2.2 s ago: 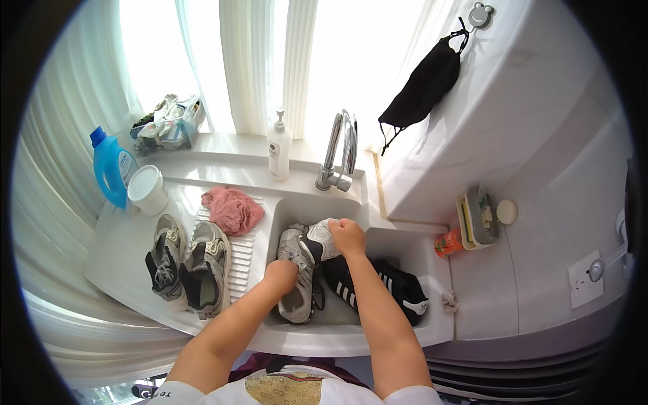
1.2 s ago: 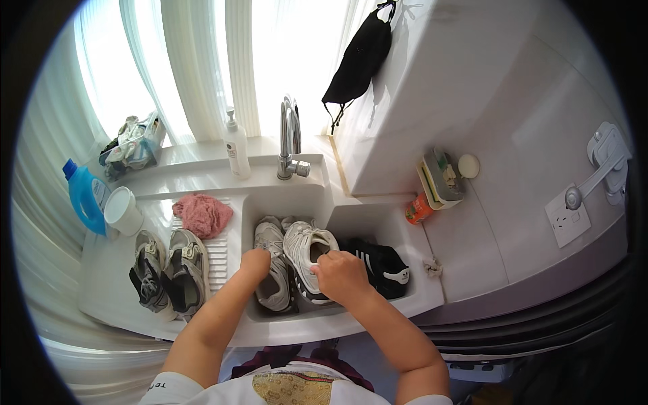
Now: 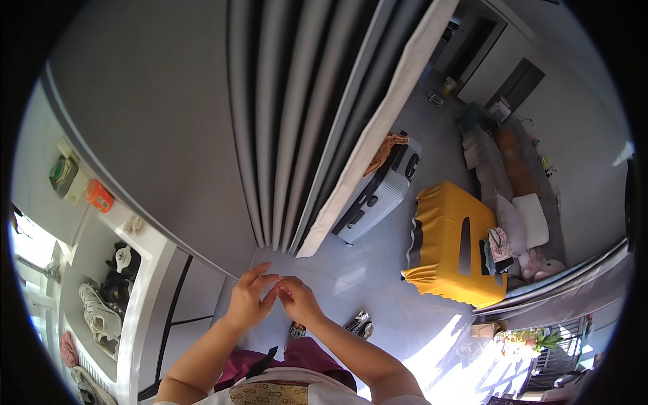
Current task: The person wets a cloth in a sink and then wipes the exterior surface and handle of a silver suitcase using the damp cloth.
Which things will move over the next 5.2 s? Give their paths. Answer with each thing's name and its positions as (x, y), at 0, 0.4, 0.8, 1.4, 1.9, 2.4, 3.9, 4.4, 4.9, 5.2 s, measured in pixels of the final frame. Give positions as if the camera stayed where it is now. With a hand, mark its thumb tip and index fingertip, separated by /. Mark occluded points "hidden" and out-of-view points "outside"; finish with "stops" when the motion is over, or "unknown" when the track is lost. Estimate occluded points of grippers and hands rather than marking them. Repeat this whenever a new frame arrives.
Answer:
orange cloth: (383, 154) (383, 154) (383, 154) (382, 166) (286, 280) (155, 368) (64, 313) (66, 306) (70, 306) (70, 302)
left hand: (274, 291)/(275, 277) (354, 245)/(353, 219) (368, 206)/(352, 184) (370, 204)/(361, 209) (270, 293)/(273, 287) (142, 366)/(147, 348) (61, 313)/(66, 301) (58, 302)/(64, 295) (76, 305)/(80, 295) (71, 300)/(77, 294)
right hand: (279, 291)/(276, 283) (346, 253)/(349, 243) (367, 203)/(372, 194) (377, 192)/(375, 189) (301, 272)/(285, 269) (151, 334)/(148, 339) (68, 301)/(72, 300) (67, 294)/(72, 294) (69, 303)/(72, 300) (71, 290)/(77, 293)

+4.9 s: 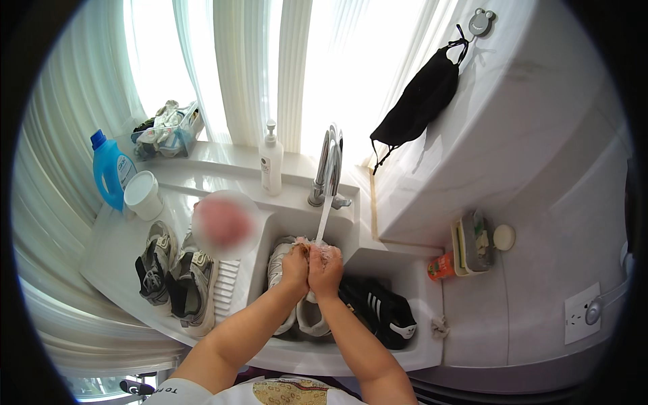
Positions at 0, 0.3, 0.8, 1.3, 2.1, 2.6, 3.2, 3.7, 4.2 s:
orange cloth: (309, 253) (312, 250) (307, 251) (309, 248) (313, 262) (318, 264) (291, 259) (311, 286) (332, 310)
left hand: (298, 239)/(313, 243) (304, 235)/(313, 241) (295, 219)/(303, 224) (293, 230)/(305, 232) (305, 235)/(309, 242) (309, 238)/(323, 243) (276, 238)/(292, 240) (300, 257)/(323, 266) (344, 332)/(336, 323)
right hand: (311, 249)/(314, 250) (322, 239)/(320, 248) (319, 232)/(306, 235) (332, 235)/(332, 229) (318, 241)/(321, 247) (322, 237)/(323, 227) (326, 200)/(338, 194) (306, 265)/(307, 260) (320, 308)/(326, 305)

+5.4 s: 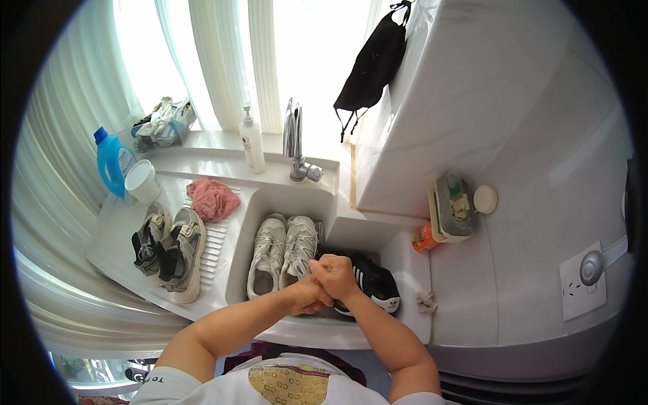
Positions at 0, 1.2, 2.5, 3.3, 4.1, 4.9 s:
orange cloth: (322, 283) (371, 371) outside outside outside outside
silver suitcase: hidden outside outside outside (474, 402) outside
left hand: (332, 304)/(326, 295) (346, 394)/(378, 381) outside outside outside outside
right hand: (311, 263)/(315, 275) (399, 367)/(388, 348) outside outside outside outside

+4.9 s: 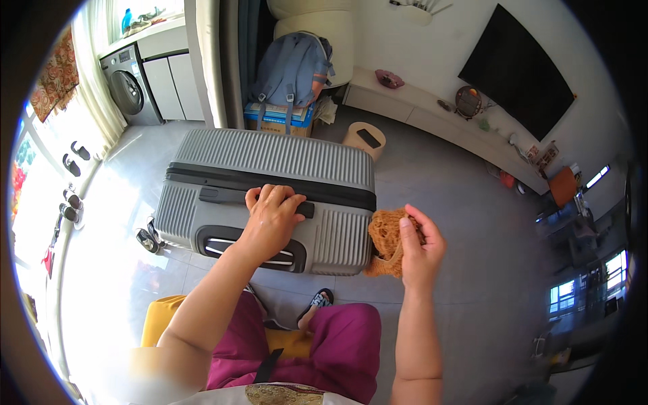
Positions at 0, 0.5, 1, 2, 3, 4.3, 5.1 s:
orange cloth: (391, 241) (397, 261) (388, 283) (345, 290) (296, 217) (322, 233) (318, 246)
silver suitcase: (268, 202) (305, 218) (310, 213) (309, 206) (332, 179) (369, 205) (369, 205)
left hand: (297, 217)/(302, 197) (342, 234)/(349, 218) (344, 233)/(350, 216) (339, 216)/(348, 197) (344, 222)/(350, 214) (300, 202)/(325, 184) (267, 234)/(296, 242)
right hand: (404, 218)/(407, 206) (389, 221)/(399, 207) (363, 235)/(366, 236) (342, 295)/(346, 294) (366, 201)/(373, 184) (343, 252)/(363, 215) (310, 292)/(335, 235)

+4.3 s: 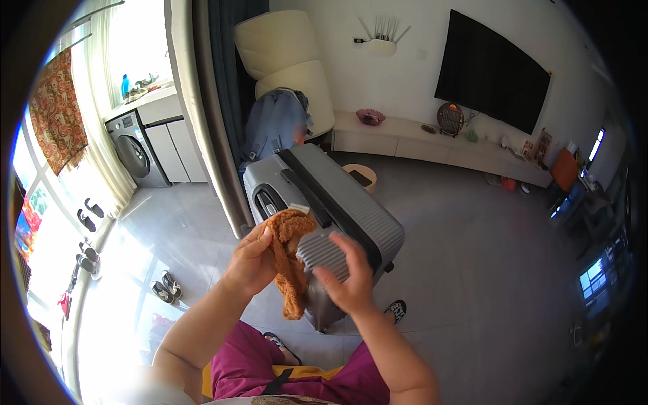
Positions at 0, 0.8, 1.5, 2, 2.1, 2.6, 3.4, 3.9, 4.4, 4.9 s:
orange cloth: (291, 253) (290, 265) (283, 220) (310, 253) (305, 259) (295, 259) (289, 265) (306, 255) (307, 250) (309, 258)
left hand: (268, 228)/(290, 214) (253, 262)/(281, 269) (276, 212)/(282, 200) (325, 254)/(324, 250) (321, 256)/(321, 251) (322, 248)/(322, 249) (307, 259)/(305, 260) (340, 241)/(334, 241) (339, 243)/(329, 240) (339, 261)/(337, 260)
right hand: (316, 271)/(333, 238) (273, 294)/(286, 246) (274, 268)/(273, 248) (362, 233)/(365, 224) (361, 235)/(363, 225) (357, 238)/(360, 228) (363, 238)/(365, 228) stops

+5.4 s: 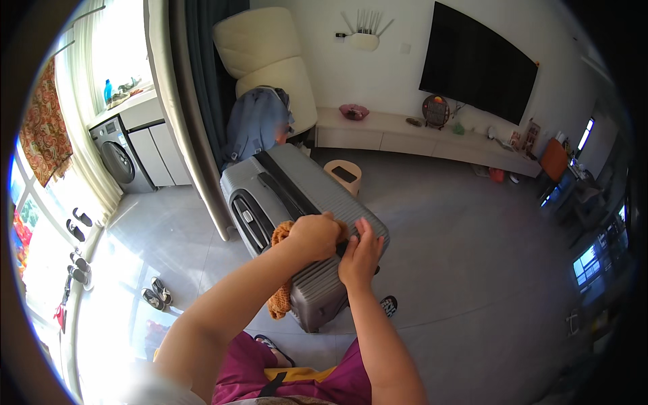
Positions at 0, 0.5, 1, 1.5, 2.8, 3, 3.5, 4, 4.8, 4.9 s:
orange cloth: (290, 256) (257, 245) (252, 247) (266, 252) (328, 268) (330, 275) (332, 265) (343, 263) (358, 284) (375, 285)
silver suitcase: (303, 222) (296, 221) (294, 220) (296, 220) (269, 228) (264, 233) (262, 240) (267, 243) (290, 244) (291, 245)
left hand: (330, 240)/(331, 238) (263, 189)/(258, 189) (269, 226)/(271, 224) (291, 254)/(296, 247) (312, 294)/(297, 253) (317, 297)/(300, 258) (312, 288)/(302, 266) (321, 296)/(313, 285) (277, 246)/(256, 215) (275, 243)/(255, 212)
right hand: (352, 237)/(361, 219) (355, 238)/(366, 216) (358, 239)/(364, 219) (359, 239)/(362, 220) (321, 240)/(319, 225) (321, 251)/(316, 242) (321, 261)/(305, 246) (288, 239)/(286, 227) (353, 249)/(362, 249) (375, 247)/(382, 249)

